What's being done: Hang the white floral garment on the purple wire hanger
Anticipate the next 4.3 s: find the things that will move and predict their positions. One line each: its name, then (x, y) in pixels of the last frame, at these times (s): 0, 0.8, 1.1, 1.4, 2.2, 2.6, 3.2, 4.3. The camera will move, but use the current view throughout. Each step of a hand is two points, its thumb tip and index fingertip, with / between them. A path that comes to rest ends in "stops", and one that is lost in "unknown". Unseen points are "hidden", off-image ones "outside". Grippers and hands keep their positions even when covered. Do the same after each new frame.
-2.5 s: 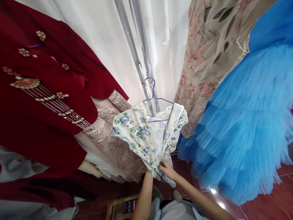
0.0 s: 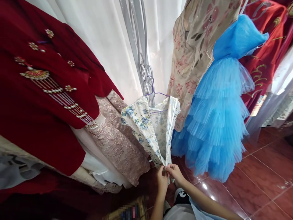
white floral garment: (152, 127) (151, 128) (154, 126) (155, 123) (164, 115) (159, 109) (160, 131) (175, 129)
left hand: (167, 169)/(167, 169) (167, 162)/(167, 165) (171, 162)/(171, 168) (174, 162)/(174, 168) (158, 98)/(159, 101) (156, 89)/(154, 91) (138, 112)/(139, 118) (143, 122)/(143, 125)
right hand: (164, 167)/(168, 173) (164, 159)/(167, 163) (159, 118)/(163, 124) (152, 93)/(154, 97) (157, 100)/(159, 106) (153, 120)/(155, 123) (154, 142)/(152, 135) (190, 111)/(193, 114)

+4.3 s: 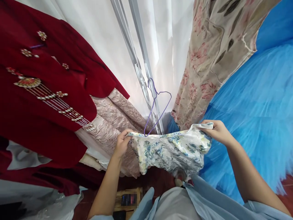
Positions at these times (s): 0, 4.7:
white floral garment: (169, 150) (155, 141)
right hand: (197, 129)/(202, 132) (165, 176)/(167, 179)

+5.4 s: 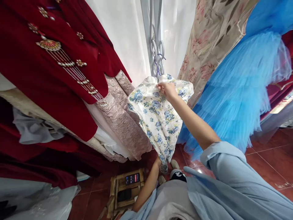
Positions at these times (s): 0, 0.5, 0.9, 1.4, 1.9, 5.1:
white floral garment: (159, 115) (159, 116) (164, 107) (165, 99) (157, 107) (149, 114)
right hand: (158, 84)/(158, 87) (156, 81)/(159, 86) (157, 81)/(160, 90) (163, 109)/(163, 113) (159, 129)/(159, 131) (166, 133)/(165, 134)

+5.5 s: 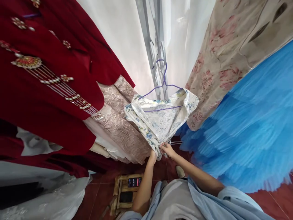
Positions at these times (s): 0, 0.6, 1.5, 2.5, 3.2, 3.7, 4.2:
white floral garment: (159, 121) (161, 124) (166, 120) (167, 119) (170, 120) (167, 118) (172, 137)
right hand: (159, 144)/(161, 147) (161, 145)/(164, 149) (168, 129)/(169, 134) (162, 95)/(162, 100) (164, 101)/(168, 106) (165, 133)/(167, 135) (156, 139)/(156, 135)

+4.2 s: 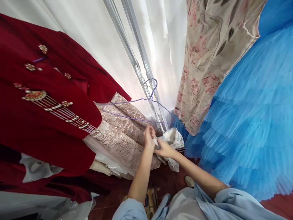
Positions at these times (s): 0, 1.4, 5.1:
white floral garment: (170, 145) (171, 136) (156, 139)
left hand: (152, 125)/(154, 131) (147, 120)/(146, 118) unknown
right hand: (155, 150)/(155, 145) (198, 124)/(199, 126) (160, 143)/(162, 146)

